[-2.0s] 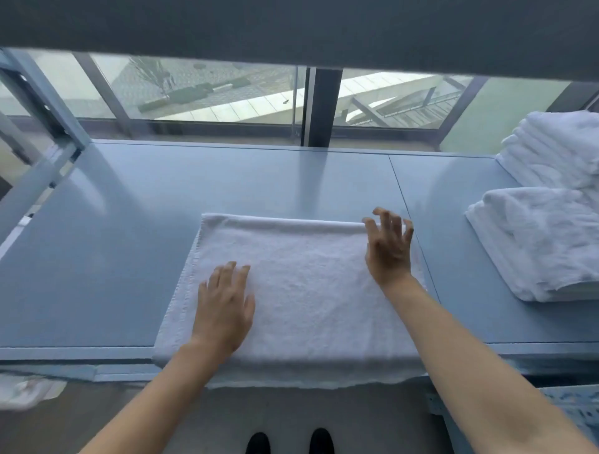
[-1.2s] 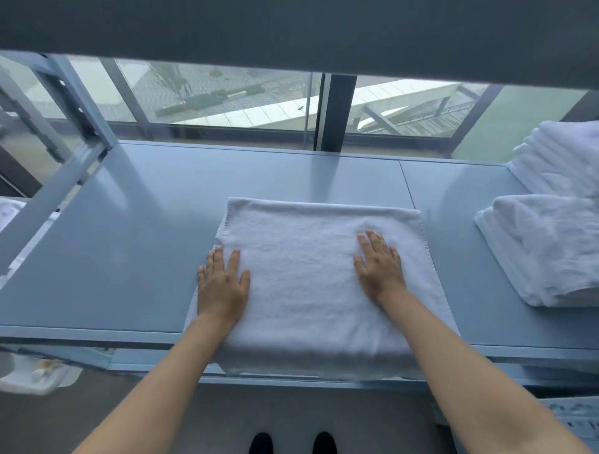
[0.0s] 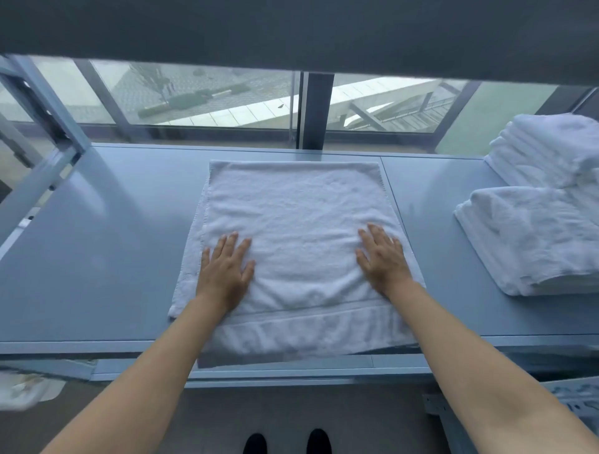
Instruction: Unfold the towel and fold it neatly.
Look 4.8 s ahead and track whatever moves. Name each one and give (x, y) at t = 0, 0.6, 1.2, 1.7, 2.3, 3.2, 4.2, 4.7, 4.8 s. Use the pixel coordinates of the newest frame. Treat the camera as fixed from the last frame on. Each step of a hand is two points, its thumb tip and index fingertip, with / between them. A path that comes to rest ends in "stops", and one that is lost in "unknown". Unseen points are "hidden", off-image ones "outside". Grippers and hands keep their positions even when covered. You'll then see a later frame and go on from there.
white towel: (299, 257) (300, 255) (296, 241) (285, 239) (289, 244) (290, 273) (288, 288) stops
left hand: (250, 263)/(245, 239) (261, 357)/(270, 313) (212, 313)/(253, 297) (174, 307)/(209, 283) (165, 321)/(206, 286) (245, 309)/(247, 279) (289, 296)/(291, 266) (287, 288)/(288, 260) (278, 264)/(277, 240)
right hand: (360, 253)/(362, 232) (320, 356)/(318, 299) (415, 311)/(382, 279) (380, 310)/(350, 286) (410, 316)/(374, 288) (349, 300)/(352, 268) (346, 242)/(353, 222) (349, 218)/(363, 198) (352, 225)/(355, 199)

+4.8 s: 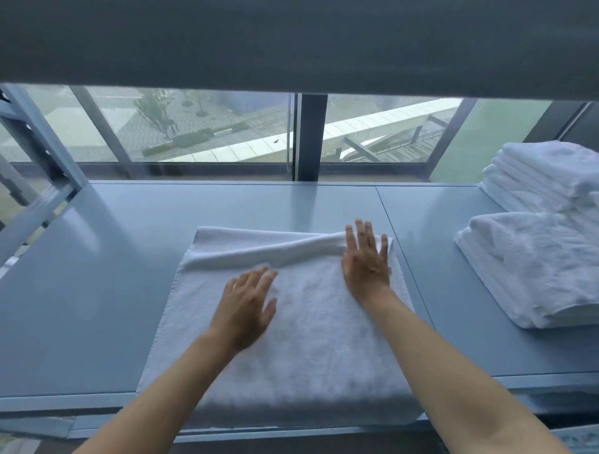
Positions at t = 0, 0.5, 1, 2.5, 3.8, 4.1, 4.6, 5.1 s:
white towel: (285, 326) (288, 329) (292, 328) (296, 321) (299, 312) (298, 307) (297, 324) (300, 322)
left hand: (274, 301)/(273, 274) (248, 250)/(249, 251) (239, 236)/(244, 237) (247, 258)/(246, 242) (238, 300)/(237, 276) (244, 352)/(245, 315) (242, 374)/(244, 337) (239, 312)/(238, 281)
right hand: (350, 256)/(352, 230) (350, 285)/(340, 266) (350, 288)/(351, 260) (365, 262)/(369, 243) (368, 301)/(366, 278) (362, 334)/(358, 302) (366, 354)/(361, 317) (362, 307)/(363, 276)

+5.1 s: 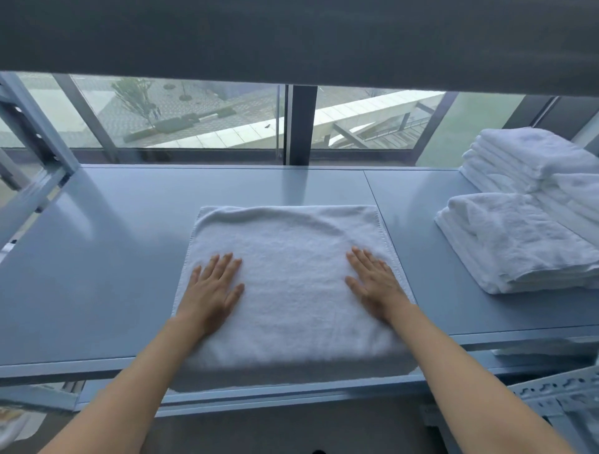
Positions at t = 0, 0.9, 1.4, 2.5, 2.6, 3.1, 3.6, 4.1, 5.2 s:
white towel: (294, 293) (289, 305) (291, 312) (316, 348) (331, 367) outside outside outside (311, 327)
left hand: (238, 284)/(236, 258) (229, 319)/(234, 293) (229, 360)/(232, 326) (223, 377)/(240, 366) (227, 386)/(250, 375) outside outside outside (202, 280)/(215, 274)
right hand: (350, 277)/(351, 252) (354, 310)/(352, 279) (359, 348)/(359, 309) (453, 429)/(421, 376) outside/(446, 399) outside outside outside (406, 276)/(387, 265)

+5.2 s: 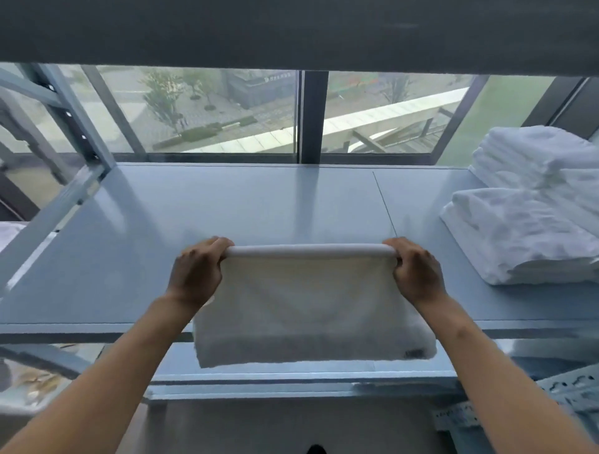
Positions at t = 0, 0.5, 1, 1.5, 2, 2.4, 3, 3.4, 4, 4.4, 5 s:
white towel: (311, 301) (309, 270) (310, 282) (314, 281) (315, 251) (313, 264) (317, 257) (318, 260) (317, 272) (316, 277) (308, 284)
left hand: (216, 256)/(227, 252) (247, 247)/(257, 230) (293, 345)/(296, 291) (230, 332)/(260, 291) (221, 244)/(244, 214) (232, 302)/(247, 276) (210, 286)/(236, 266) (220, 300)/(245, 274) (268, 250)/(259, 232) (250, 256)/(237, 237) (305, 263)/(311, 245)
right hand: (401, 259)/(384, 249) (357, 256)/(354, 236) (339, 341)/(335, 285) (406, 324)/(366, 286) (404, 249)/(381, 220) (401, 305)/(369, 274) (405, 292)/(372, 263) (421, 303)/(385, 278) (338, 254)/(345, 234) (369, 244)/(372, 227) (316, 273)/(334, 248)

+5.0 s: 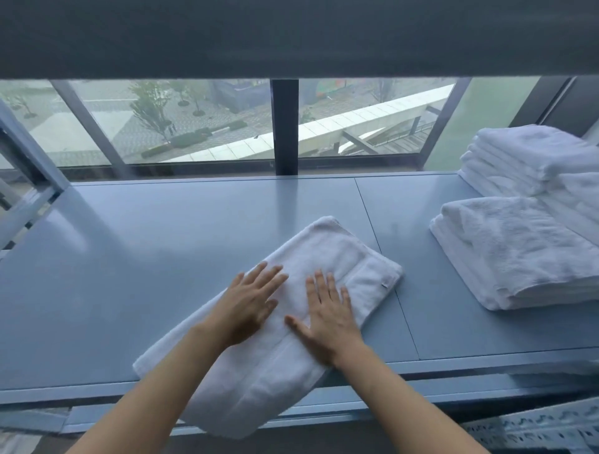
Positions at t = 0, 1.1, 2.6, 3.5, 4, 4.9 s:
white towel: (279, 323) (303, 346) outside outside outside (303, 333)
left hand: (275, 299)/(284, 274) (285, 372)/(275, 325) outside outside outside (266, 286)/(272, 273)
right hand: (287, 313)/(311, 275) (329, 365)/(327, 317) outside outside outside/(400, 442) (338, 290)/(338, 263)

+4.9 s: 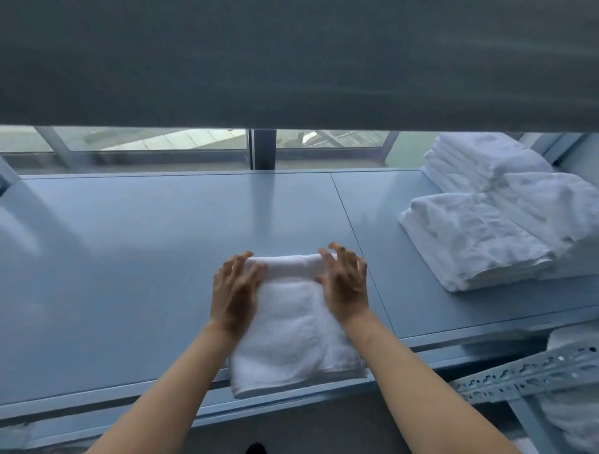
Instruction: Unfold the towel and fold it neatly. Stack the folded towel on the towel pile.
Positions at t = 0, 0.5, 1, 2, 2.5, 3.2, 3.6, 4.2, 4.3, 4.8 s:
white towel: (292, 323) (293, 312) (294, 304) (295, 302) (293, 304) (300, 313) (303, 315) (310, 316) (320, 312) (410, 275)
left hand: (255, 281)/(260, 268) (267, 290)/(270, 272) (264, 367)/(282, 327) (276, 296)/(275, 280) (279, 285)/(256, 260) (281, 303)/(274, 285) (279, 298)/(264, 278) (287, 296)/(278, 269) (299, 290)/(290, 262) (385, 253)/(372, 226)
right hand: (323, 281)/(323, 256) (316, 290)/(314, 260) (332, 349)/(305, 319) (312, 316)/(300, 290) (308, 287)/(315, 256) (326, 298)/(318, 277) (329, 298)/(340, 270) (344, 301)/(346, 271) (355, 297)/(357, 268) (445, 255)/(447, 224)

